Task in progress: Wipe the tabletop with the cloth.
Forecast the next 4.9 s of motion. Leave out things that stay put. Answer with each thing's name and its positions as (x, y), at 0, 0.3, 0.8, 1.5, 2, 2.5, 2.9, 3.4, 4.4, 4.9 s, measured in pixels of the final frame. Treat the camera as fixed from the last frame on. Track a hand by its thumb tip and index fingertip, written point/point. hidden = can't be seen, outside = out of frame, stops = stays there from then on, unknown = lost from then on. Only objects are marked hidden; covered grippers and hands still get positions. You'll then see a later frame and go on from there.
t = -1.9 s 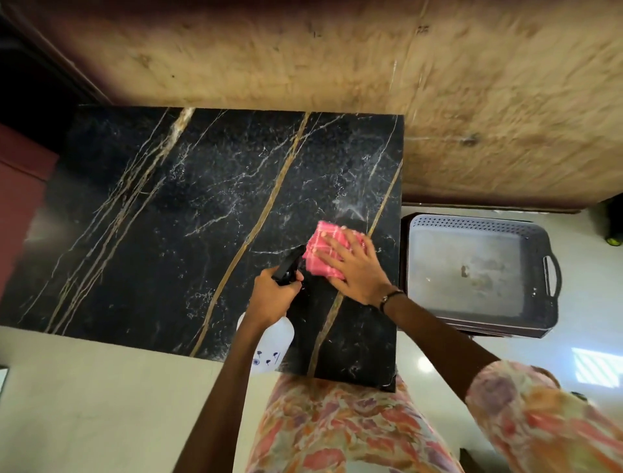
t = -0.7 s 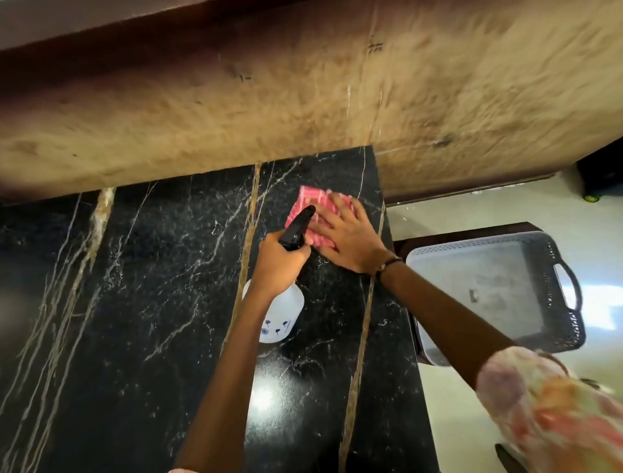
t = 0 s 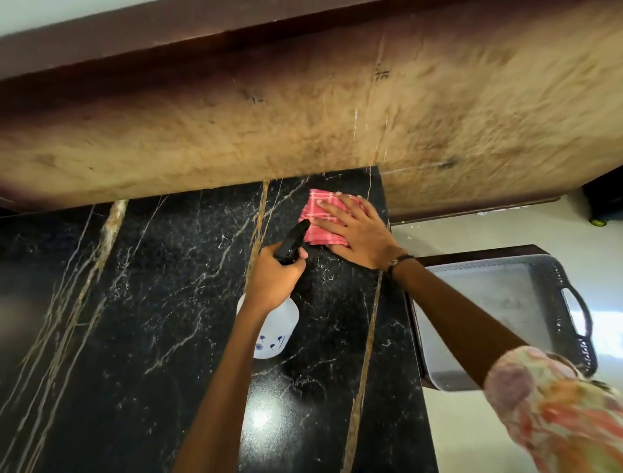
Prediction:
white spray bottle with black nozzle: (273, 314) (241, 323) (105, 340) outside outside outside outside outside outside outside
pink checked cloth: (326, 217) (356, 173) (223, 191) (2, 221) (25, 226) (10, 274) outside outside outside outside
left hand: (303, 258)/(307, 260) (269, 262)/(272, 263) (139, 280)/(134, 282) outside outside outside outside outside outside outside
right hand: (329, 244)/(318, 218) (351, 192)/(355, 165) (214, 200)/(224, 179) outside (22, 248)/(12, 228) (5, 300)/outside outside outside outside outside

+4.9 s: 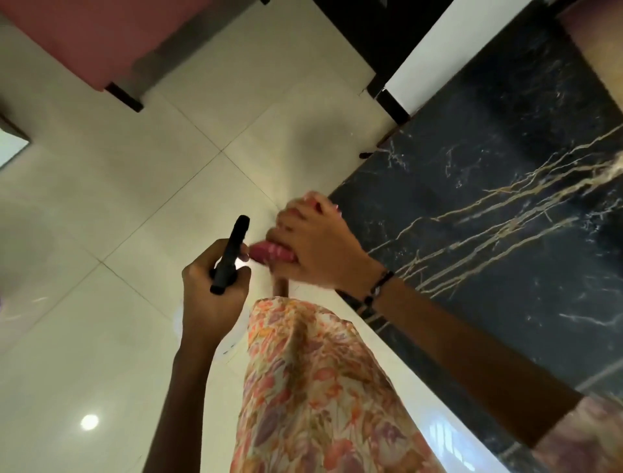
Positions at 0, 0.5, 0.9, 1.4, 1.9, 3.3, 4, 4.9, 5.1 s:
white spray bottle with black nozzle: (216, 304) (261, 389) (268, 405) (269, 434) (315, 460) outside outside outside outside
pink checked cloth: (282, 242) (294, 241) (368, 299) (388, 322) (413, 341) outside outside outside outside
left hand: (242, 269)/(257, 249) (273, 339)/(281, 335) (282, 354)/(293, 355) (296, 380)/(307, 389) (354, 419)/(364, 422) outside outside outside outside
right hand: (270, 266)/(280, 241) (322, 280)/(303, 254) (383, 336)/(361, 312) (392, 344)/(363, 338) (407, 365)/(379, 358) outside outside outside outside

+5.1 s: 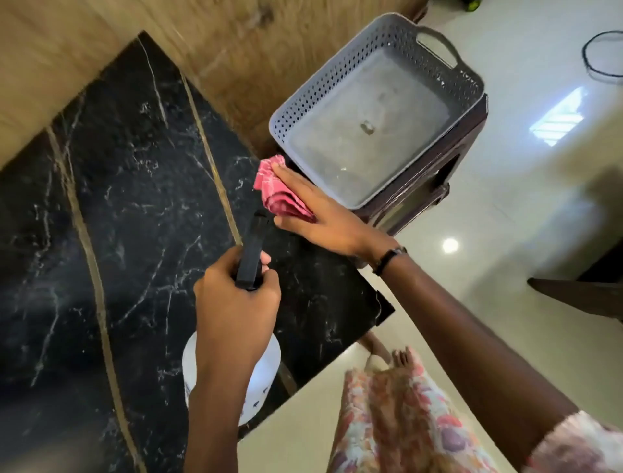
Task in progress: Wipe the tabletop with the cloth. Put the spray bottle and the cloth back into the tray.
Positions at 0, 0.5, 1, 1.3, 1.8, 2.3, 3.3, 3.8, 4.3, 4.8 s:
white spray bottle with black nozzle: (237, 351) (228, 283) (213, 211) (199, 192) (189, 190) (179, 280) outside outside outside outside
pink checked cloth: (279, 189) (269, 177) (239, 142) (177, 76) (146, 45) (247, 160) (233, 417) outside outside outside
left hand: (266, 268)/(274, 262) (254, 197)/(261, 187) (221, 128)/(230, 111) (200, 117)/(205, 100) (181, 113)/(186, 94) (158, 190)/(156, 174) outside outside outside outside
right hand: (277, 219)/(276, 167) (267, 208)/(265, 151) (240, 181)/(233, 129) (179, 105)/(176, 63) (146, 67)/(139, 28) (248, 186)/(240, 141) outside/(213, 462) outside outside outside

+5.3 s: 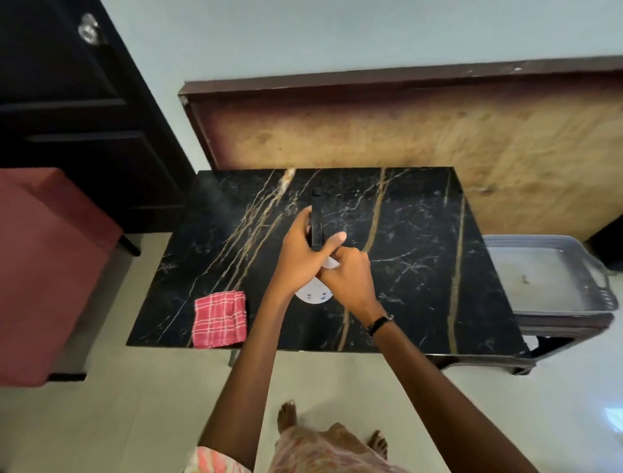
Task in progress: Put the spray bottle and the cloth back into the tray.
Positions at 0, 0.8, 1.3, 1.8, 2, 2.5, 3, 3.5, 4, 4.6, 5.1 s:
white spray bottle with black nozzle: (315, 274) (497, 236) (559, 233) (529, 262) (515, 265) stops
pink checked cloth: (220, 319) (220, 319) (220, 319) (220, 319) (220, 319) (220, 319) (220, 319) (220, 319) (220, 317) (267, 283) (433, 248)
left hand: (345, 232)/(330, 210) (488, 229)/(485, 241) (548, 231)/(545, 234) (521, 240)/(513, 252) (511, 246)/(505, 258) (519, 239)/(515, 246) (432, 240)/(441, 243) (203, 306)/(210, 308) (209, 315)/(192, 318) (262, 271)/(256, 266) (426, 234)/(418, 232)
right hand: (314, 262)/(317, 273) (505, 220)/(519, 211) (566, 217)/(575, 217) (529, 255)/(532, 252) (517, 260)/(520, 257) (549, 260)/(546, 250) (470, 229)/(462, 222) (257, 295)/(252, 295) (233, 322)/(233, 309) (278, 280)/(283, 277) (444, 245)/(442, 234)

